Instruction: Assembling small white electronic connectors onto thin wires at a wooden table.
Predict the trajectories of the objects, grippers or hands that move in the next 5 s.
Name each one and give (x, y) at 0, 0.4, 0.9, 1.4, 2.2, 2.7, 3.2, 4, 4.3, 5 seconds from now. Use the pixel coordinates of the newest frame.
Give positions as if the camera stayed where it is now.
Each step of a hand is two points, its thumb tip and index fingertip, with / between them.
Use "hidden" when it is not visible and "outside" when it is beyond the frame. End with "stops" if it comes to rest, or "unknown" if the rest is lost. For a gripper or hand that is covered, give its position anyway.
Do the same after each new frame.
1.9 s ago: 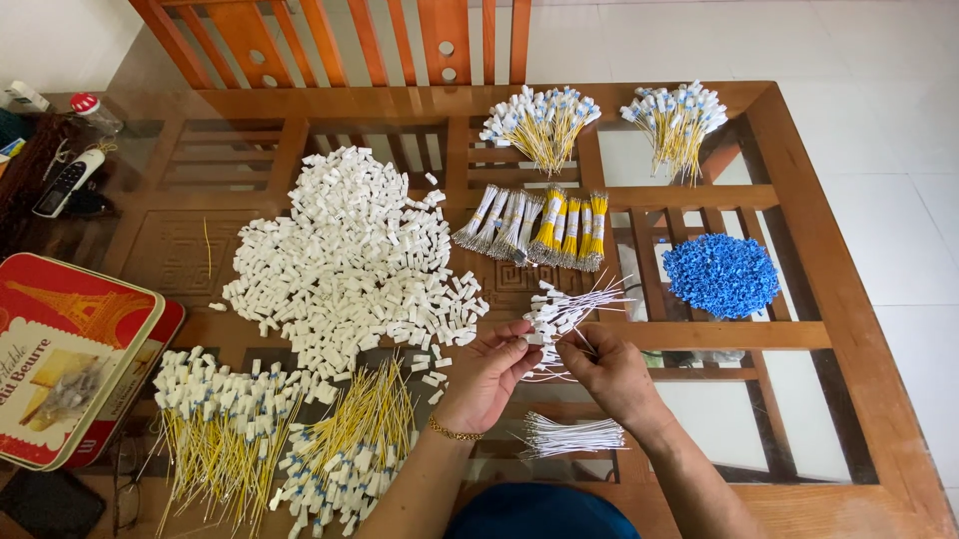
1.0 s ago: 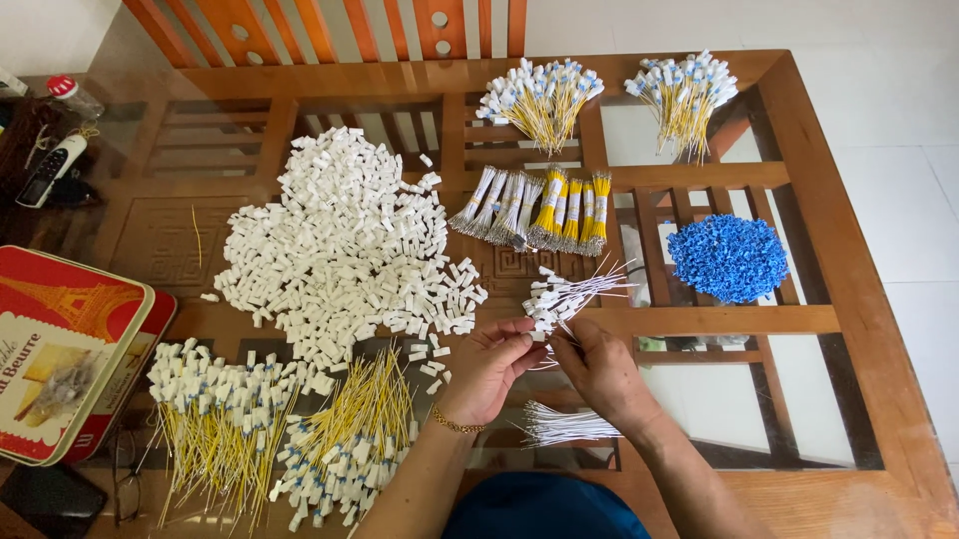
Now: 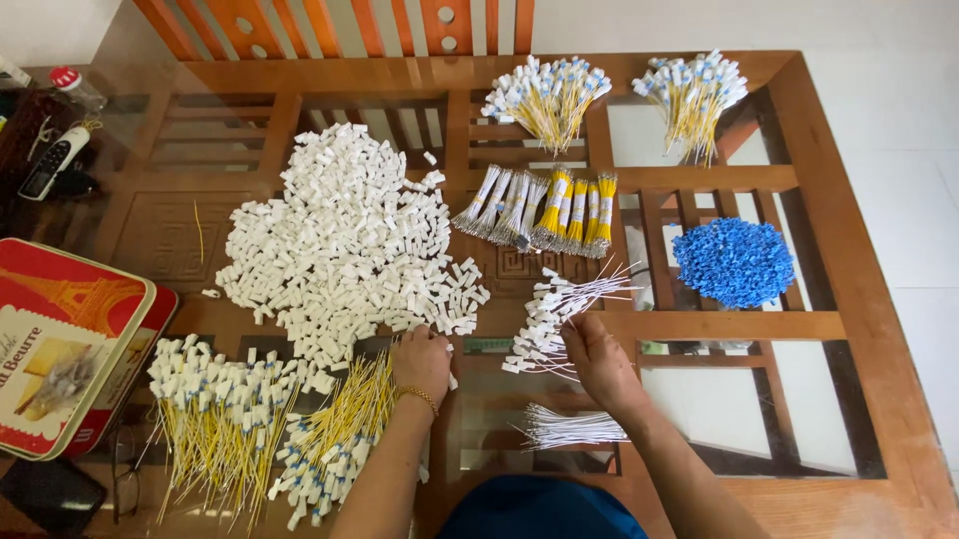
small bunch of thin white wires: (572, 323) (575, 325) (578, 336) (582, 339) (582, 343) (580, 341) (575, 344) (553, 355) (568, 334) (585, 335)
small white connector: hidden (531, 319) (549, 338) (535, 328) (541, 333) (544, 335) (543, 338) (527, 361) hidden hidden
left hand: (449, 352)/(441, 351) (533, 335)/(537, 322) (545, 337)/(549, 331) (525, 327)/(529, 315) (526, 330)/(529, 320) (531, 332)/(533, 323) (530, 336)/(532, 331) (524, 366)/(515, 353) (468, 387)/(447, 376) (501, 347)/(507, 334)
right hand: (563, 336)/(563, 332) (560, 339)/(555, 339) (559, 347)/(558, 339) (564, 350)/(562, 343) (558, 356)/(561, 351) (560, 352)/(560, 350) (558, 356)/(555, 353) (548, 366)/(547, 362) (565, 343)/(565, 341) (558, 347)/(558, 345)

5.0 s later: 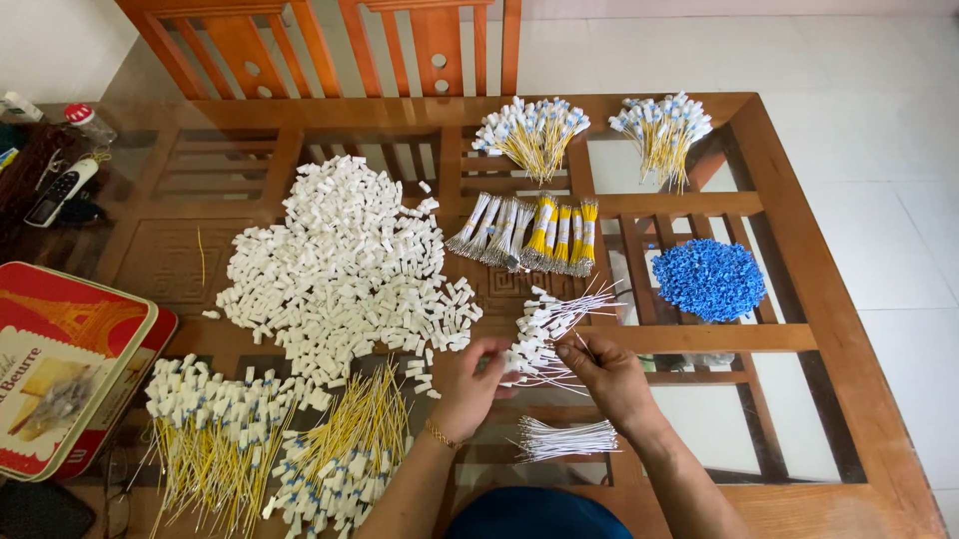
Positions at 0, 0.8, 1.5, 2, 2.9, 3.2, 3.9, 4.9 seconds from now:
small bunch of thin white wires: (580, 341) (581, 358) (576, 355) (570, 361) (549, 361) (540, 361) (557, 354) (587, 346)
small white connector: (508, 355) (543, 358) (541, 359) (542, 357) (529, 358) (521, 360) hidden hidden
small white connector: hidden hidden hidden hidden hidden hidden (475, 370) (564, 339)
left hand: (501, 358)/(506, 347) (536, 363)/(538, 347) (529, 358)/(531, 349) (533, 361)/(532, 354) (524, 360)/(521, 355) (514, 359)/(512, 351) (477, 379)/(472, 370) (558, 350)/(562, 334)
right hand: (555, 353)/(555, 352) (571, 367)/(577, 361) (566, 370)/(564, 366) (563, 370)/(565, 364) (543, 369)/(544, 361) (538, 372)/(539, 365) (558, 359)/(553, 348) (595, 352)/(592, 351)

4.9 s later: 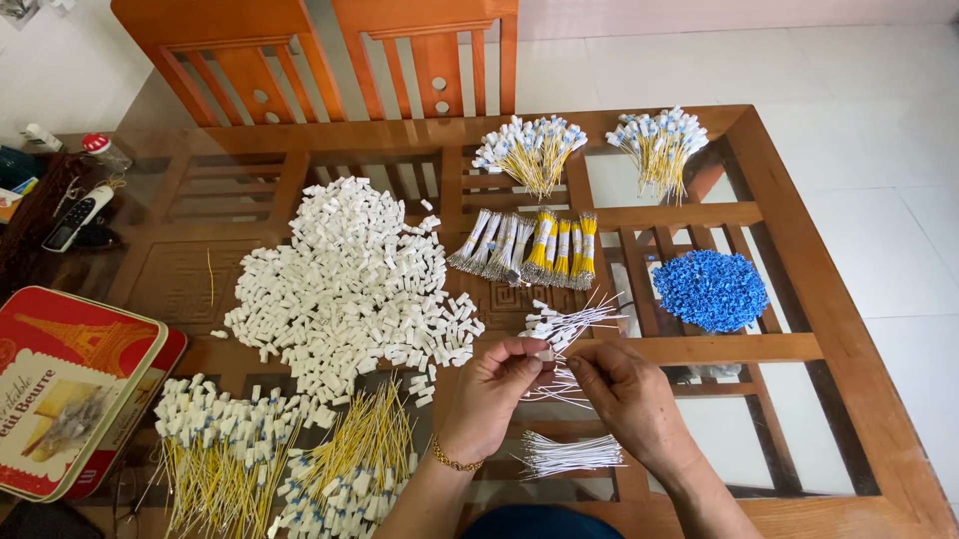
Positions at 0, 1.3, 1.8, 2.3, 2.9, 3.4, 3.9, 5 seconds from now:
small bunch of thin white wires: (568, 361) (588, 447) hidden hidden hidden hidden hidden hidden
small bunch of thin white wires: hidden hidden hidden (544, 438) (575, 387) (599, 407) (598, 395) (603, 409)
small white connector: (545, 355) (569, 446) hidden hidden hidden hidden hidden hidden
small white connector: hidden hidden hidden hidden (529, 390) (571, 404) (557, 409) (564, 412)
left hand: (540, 365)/(543, 350) (560, 455)/(564, 438) (442, 423)/(438, 411) (424, 388)/(423, 386) (525, 397)/(526, 379) (572, 410)/(569, 397) (550, 401)/(556, 394) (560, 415)/(564, 391)
right hand: (576, 367)/(574, 366) (596, 454)/(597, 452) (557, 403)/(559, 398) (548, 454)/(551, 433) (572, 401)/(569, 392) (577, 423)/(576, 411) (572, 415)/(570, 402) (597, 424)/(593, 411)

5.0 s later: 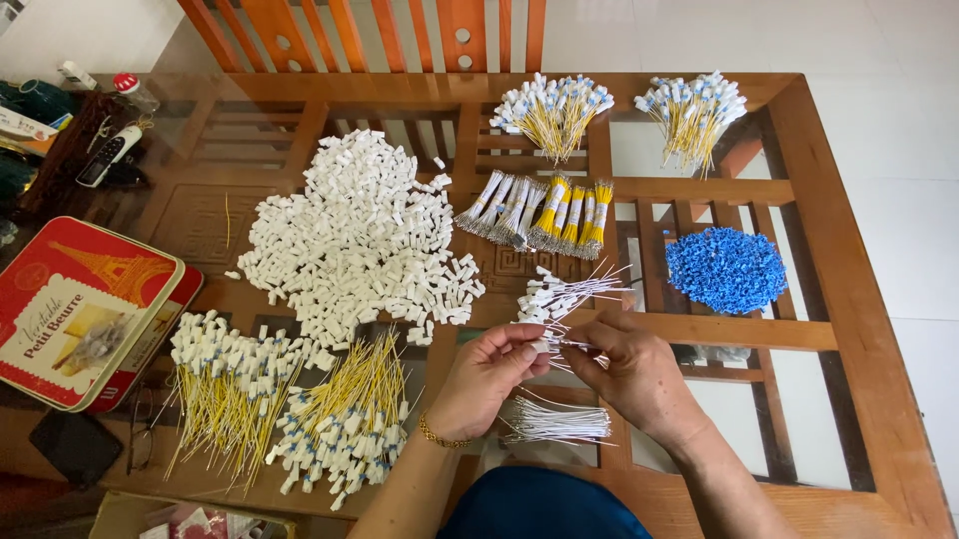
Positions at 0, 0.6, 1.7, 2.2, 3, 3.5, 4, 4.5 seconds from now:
small bunch of thin white wires: (577, 344) (577, 333) (550, 314) (563, 316) (575, 329) (574, 329) (567, 329) (547, 340)
small white connector: hidden hidden hidden (462, 317) (528, 328) (530, 333) (534, 333) (531, 345)
left hand: (536, 348)/(543, 328) (527, 340)/(530, 331) (454, 322)/(455, 308) (464, 330)/(463, 325) (519, 330)/(531, 317) (521, 333)/(530, 320) (520, 332)/(527, 324) (522, 341)/(523, 337)
right hand: (570, 357)/(567, 345) (563, 353)/(562, 345) (549, 323)/(549, 325) (555, 329)/(553, 327) (561, 344)/(560, 339) (562, 344)/(566, 336) (553, 348)/(552, 341) (541, 353)/(542, 348)

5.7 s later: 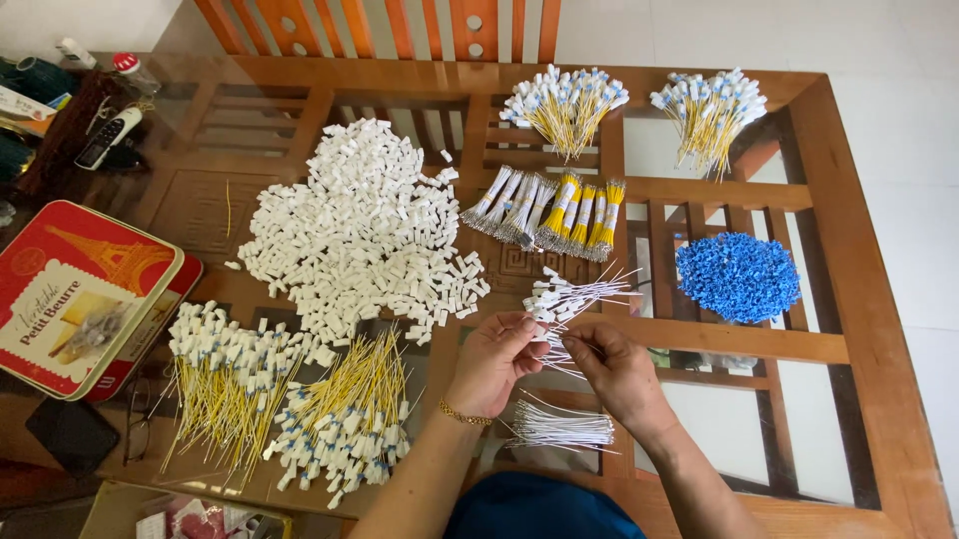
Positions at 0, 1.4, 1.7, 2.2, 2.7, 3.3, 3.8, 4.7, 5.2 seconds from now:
small bunch of thin white wires: (569, 335) (566, 345) (556, 347) (561, 333) (562, 338) (564, 346) (582, 348) stops
small white connector: hidden hidden hidden hidden hidden (526, 348) (548, 345) (541, 344) (550, 344)
left hand: (532, 323)/(529, 318) (538, 330)/(532, 335) (539, 339)/(533, 343) (479, 316)/(472, 302) (472, 316)/(468, 324) (519, 356)/(523, 345) (549, 353)/(550, 346) (547, 348)/(549, 328) (540, 338)/(547, 333)
right hand: (565, 348)/(565, 344) (560, 351)/(562, 346) (558, 354)/(556, 354) (554, 345)/(552, 338) (539, 416)/(549, 409) (558, 363)/(556, 354) (567, 367)/(571, 359) (574, 361)/(577, 354) (573, 359)/(577, 346)

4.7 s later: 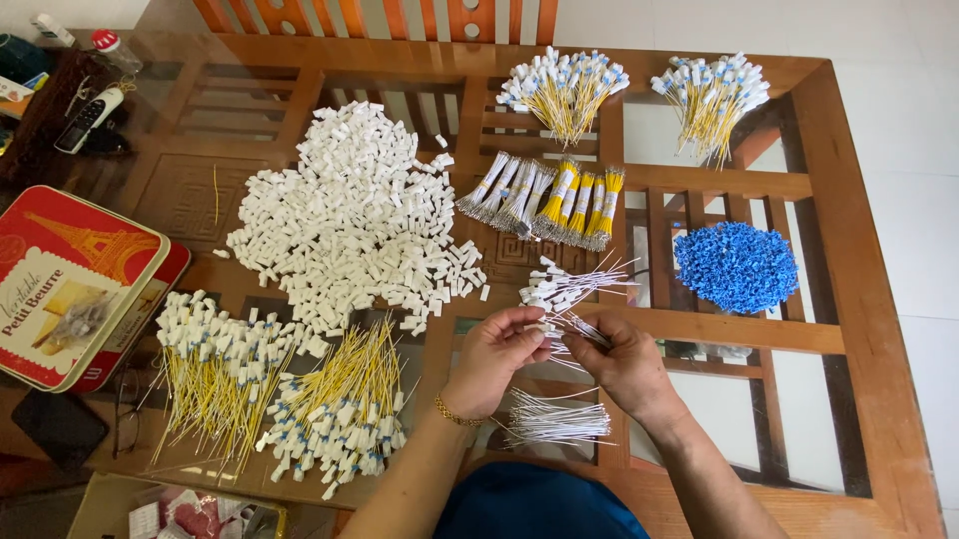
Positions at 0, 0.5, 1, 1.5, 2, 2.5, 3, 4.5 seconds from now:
small bunch of thin white wires: (581, 332) (581, 332) (580, 340) (571, 339) (563, 331) (563, 311) (576, 292) (582, 333)
left hand: (541, 332)/(543, 312) (534, 322)/(541, 317) (536, 326)/(542, 324) (535, 328)/(537, 328) (516, 326)/(514, 317) (495, 293)/(482, 285) (506, 281)/(508, 277) (528, 321)/(532, 305)
right hand: (568, 346)/(570, 339) (567, 343)/(572, 331) (562, 345)/(565, 337) (559, 348)/(562, 349) (559, 338)/(553, 331) (556, 322)/(558, 318) (563, 301)/(561, 302) (561, 345)/(568, 339)

